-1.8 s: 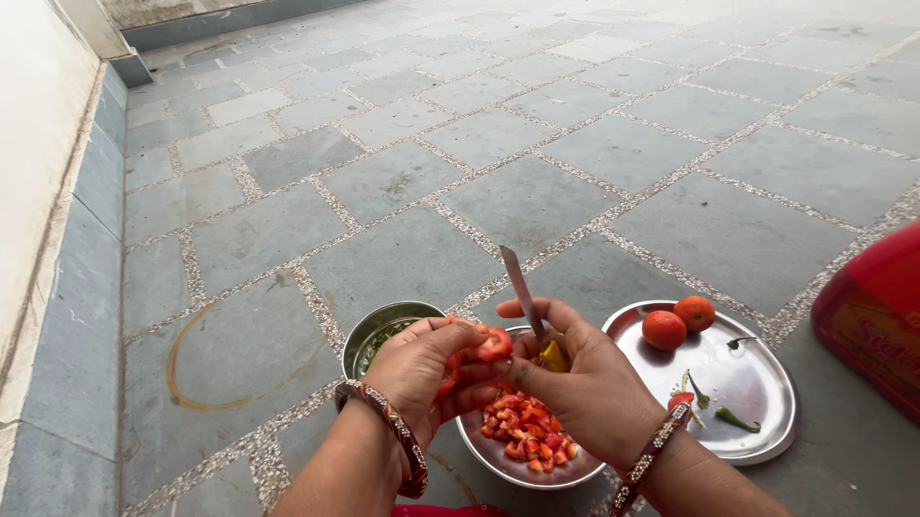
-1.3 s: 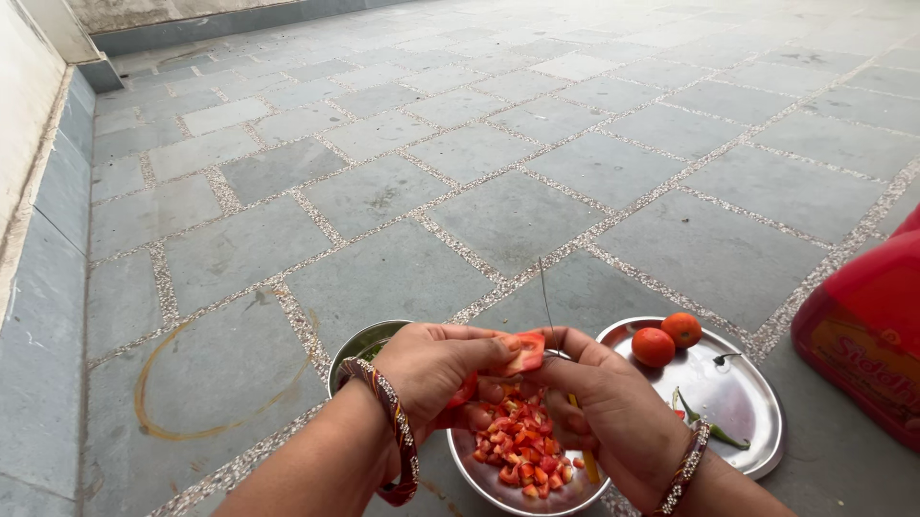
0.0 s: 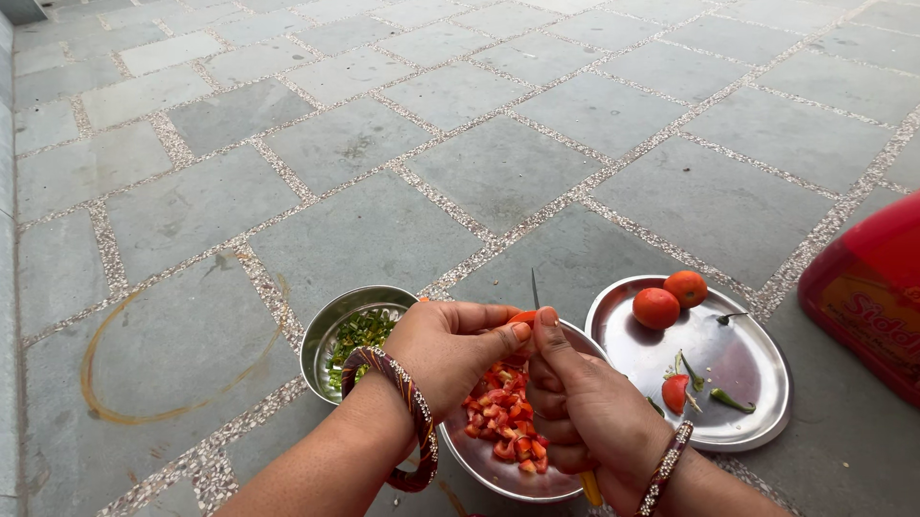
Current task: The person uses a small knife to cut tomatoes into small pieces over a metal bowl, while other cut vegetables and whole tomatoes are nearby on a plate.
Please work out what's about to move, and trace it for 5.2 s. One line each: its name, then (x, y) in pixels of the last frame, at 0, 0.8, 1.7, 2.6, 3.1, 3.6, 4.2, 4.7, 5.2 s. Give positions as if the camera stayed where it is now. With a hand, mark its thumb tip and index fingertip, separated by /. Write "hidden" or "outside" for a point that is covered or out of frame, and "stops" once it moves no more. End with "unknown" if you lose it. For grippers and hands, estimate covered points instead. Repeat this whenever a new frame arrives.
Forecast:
small knife with yellow handle: (553, 366) (545, 386) (536, 385) (537, 410) (543, 399) (559, 347) (549, 360) (550, 372) (552, 346)
tomato wedge: (520, 320) (514, 334) (513, 339) (507, 349) (493, 345) (513, 326) (525, 325) (511, 329) (511, 325)
left hand: (522, 326)/(532, 325) (524, 338)/(529, 335) (514, 337)/(518, 344) (522, 347)/(507, 355) (499, 354)/(492, 344) (517, 332)/(514, 324) (523, 322)/(538, 335) (511, 325)/(517, 335) (517, 317)/(538, 331)
right hand: (547, 304)/(561, 389) (537, 319)/(552, 398) (524, 341)/(499, 390) (533, 340)/(559, 415) (535, 339)/(570, 412) (528, 343)/(519, 363) (545, 320)/(484, 341) (539, 313)/(541, 385) (539, 320)/(492, 340)

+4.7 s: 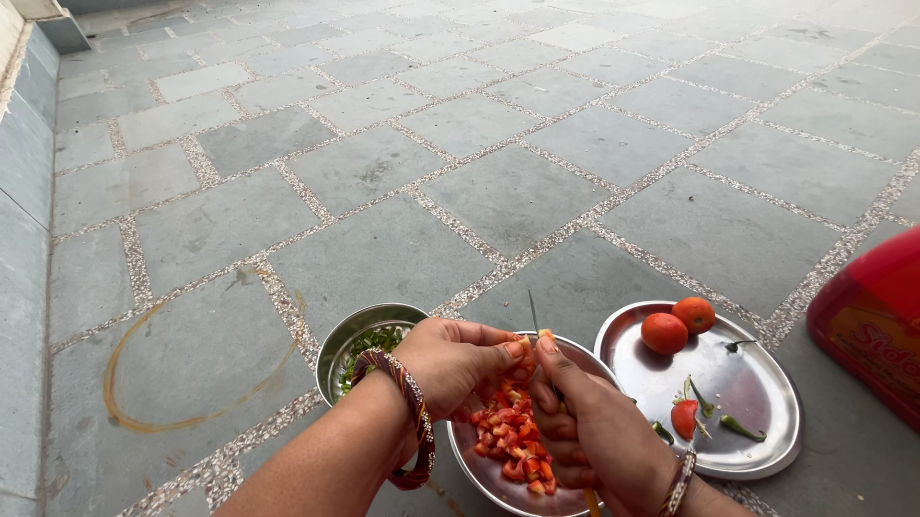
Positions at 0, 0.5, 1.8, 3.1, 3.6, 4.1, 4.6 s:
small knife with yellow handle: (556, 391) (558, 366) (543, 373) (576, 368) (563, 366) (548, 367) (542, 377)
left hand: (519, 345)/(524, 355) (525, 337)/(545, 351) (515, 346)/(525, 358) (525, 348)/(536, 362) (513, 342)/(531, 360) (514, 343)/(533, 360) (503, 341)/(518, 354)
right hand: (546, 333)/(548, 403) (547, 340)/(501, 359) (527, 346)/(514, 386) (538, 373)/(531, 366) (524, 353)/(525, 378) (523, 365)/(510, 381) (541, 363)/(553, 422)

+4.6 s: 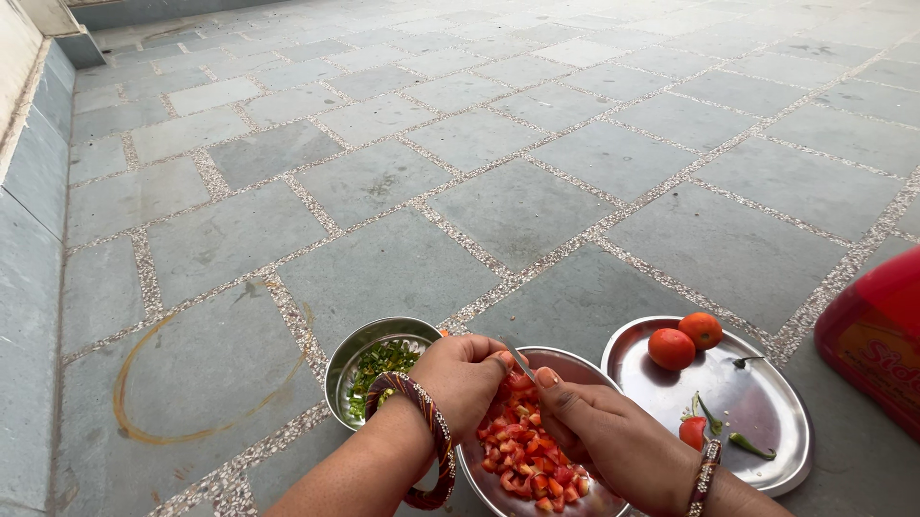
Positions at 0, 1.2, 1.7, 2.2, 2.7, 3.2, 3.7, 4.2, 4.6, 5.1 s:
small knife with yellow handle: (548, 392) (562, 390) (551, 396) (562, 412) (565, 393) (561, 376) (562, 403) (562, 416) (561, 395) (564, 414)
tomato wedge: (509, 372) (530, 371) (523, 369) (523, 366) (518, 363) (523, 361) (527, 362) (518, 358) (537, 362) (538, 354)
left hand: (509, 356)/(524, 369) (526, 356)/(545, 371) (521, 359)/(541, 367) (524, 361)/(544, 360) (529, 366)/(542, 373) (536, 362)/(545, 377) (527, 357)/(537, 366) (515, 353)/(524, 358) (528, 360)/(539, 363) (534, 356)/(536, 374)
right hand: (547, 378)/(559, 437) (527, 378)/(506, 382) (545, 358)/(564, 430) (581, 319)/(513, 412) (538, 369)/(518, 385) (543, 372)/(534, 392) (550, 353)/(566, 420) (559, 358)/(563, 425) (543, 362)/(531, 392) (552, 358)/(579, 425)

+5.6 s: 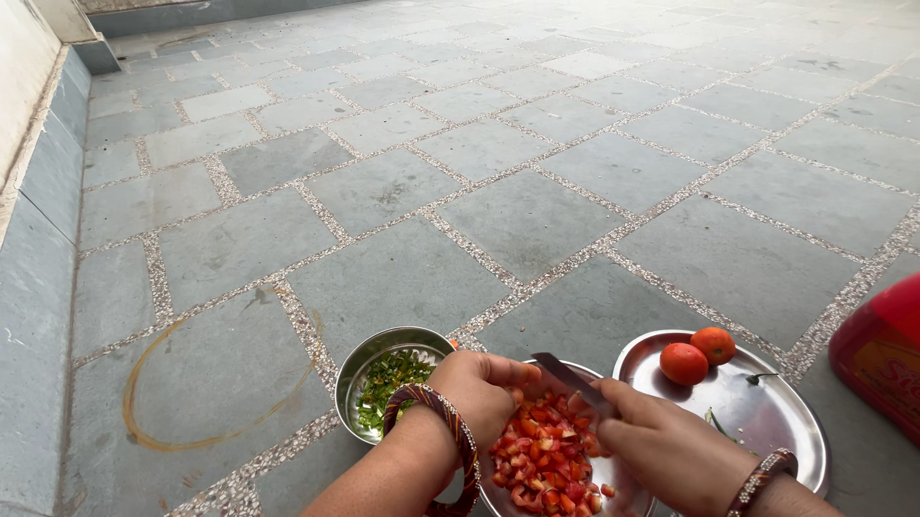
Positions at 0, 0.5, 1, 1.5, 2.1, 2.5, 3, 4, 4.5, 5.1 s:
small knife with yellow handle: (597, 401) (600, 457) (600, 404) (548, 434) (540, 432) (543, 437) (566, 403) (557, 375) (554, 395) (545, 392)
small pale tomato chunk: hidden hidden hidden hidden hidden hidden (527, 433) (519, 347) stops
left hand: (520, 392)/(543, 378) (530, 390)/(541, 378) (531, 393)/(542, 382) (522, 391)/(536, 374) (527, 410)/(533, 391) (522, 407)/(507, 401) (522, 423)/(522, 408) (525, 353)/(533, 359) (520, 353)/(525, 364) (516, 355)/(526, 362)
right hand: (612, 424)/(588, 417) (616, 469)/(584, 449) (599, 408)/(590, 401) (532, 442)/(531, 425) (524, 471)/(524, 431) (531, 485)/(524, 441) (538, 426)/(532, 433) (532, 353)/(529, 387) (541, 342)/(559, 410) (527, 356)/(506, 401)

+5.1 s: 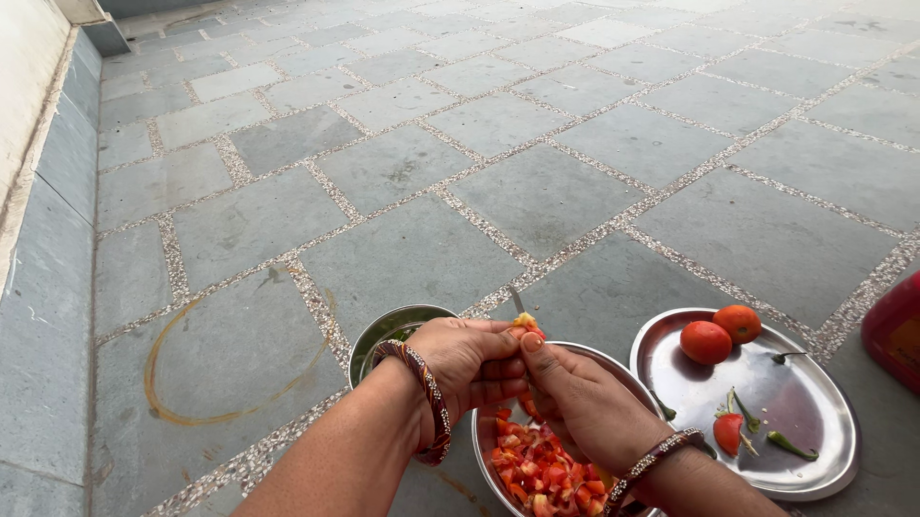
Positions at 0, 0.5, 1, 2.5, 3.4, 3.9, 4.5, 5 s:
small knife with yellow handle: (549, 371) (550, 402) (537, 431) (573, 367) (559, 360) (548, 373) (549, 373) (561, 369)
small pale tomato chunk: (525, 325) (522, 355) hidden hidden hidden hidden hidden hidden
small red tomato chunk: hidden hidden hidden (529, 359) (515, 335) (518, 339) (520, 336) hidden
left hand: (520, 334)/(531, 340) (488, 385)/(513, 382) (523, 412)/(508, 413) (517, 361)/(518, 354) (513, 327)/(515, 339) (516, 329)/(518, 342) (520, 329)/(520, 339) (506, 374)/(507, 370)
right hand: (531, 334)/(510, 380) (545, 350)/(550, 419) (532, 439)/(513, 400) (553, 317)/(532, 365) (530, 336)/(520, 357) (523, 340)/(516, 382) (524, 331)/(517, 385) (551, 362)/(565, 398)

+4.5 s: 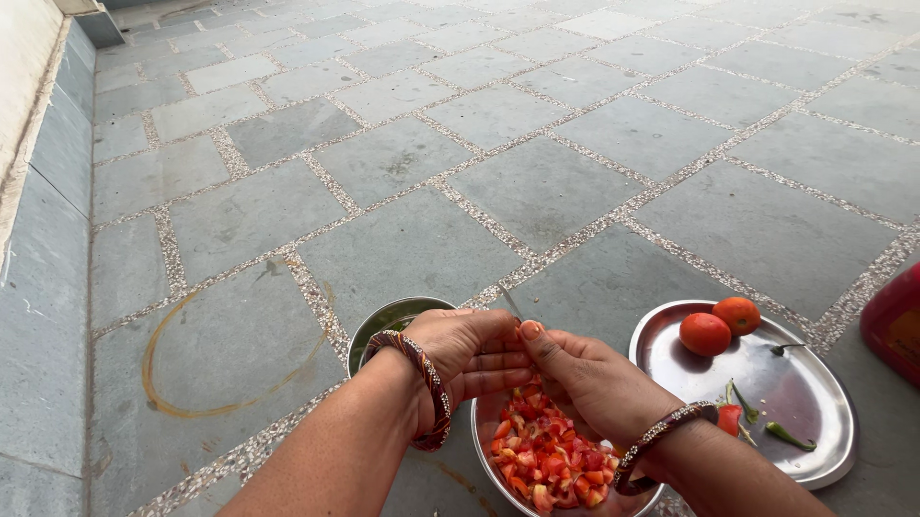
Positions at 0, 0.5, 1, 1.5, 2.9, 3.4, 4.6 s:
small knife with yellow handle: (552, 366) (564, 363) (580, 444) (567, 424) (579, 399) (570, 435) (552, 373)
left hand: (523, 322)/(523, 332) (509, 368)/(509, 364) (524, 383)/(517, 386) (521, 381)/(513, 383) (513, 383)/(506, 382) (512, 391)/(513, 392) (518, 335)/(525, 340)
right hand: (527, 324)/(520, 378) (554, 355)/(568, 392) (610, 451)/(590, 453) (575, 473)/(563, 430) (548, 421)/(555, 427) (562, 467)/(570, 456) (523, 334)/(518, 379)

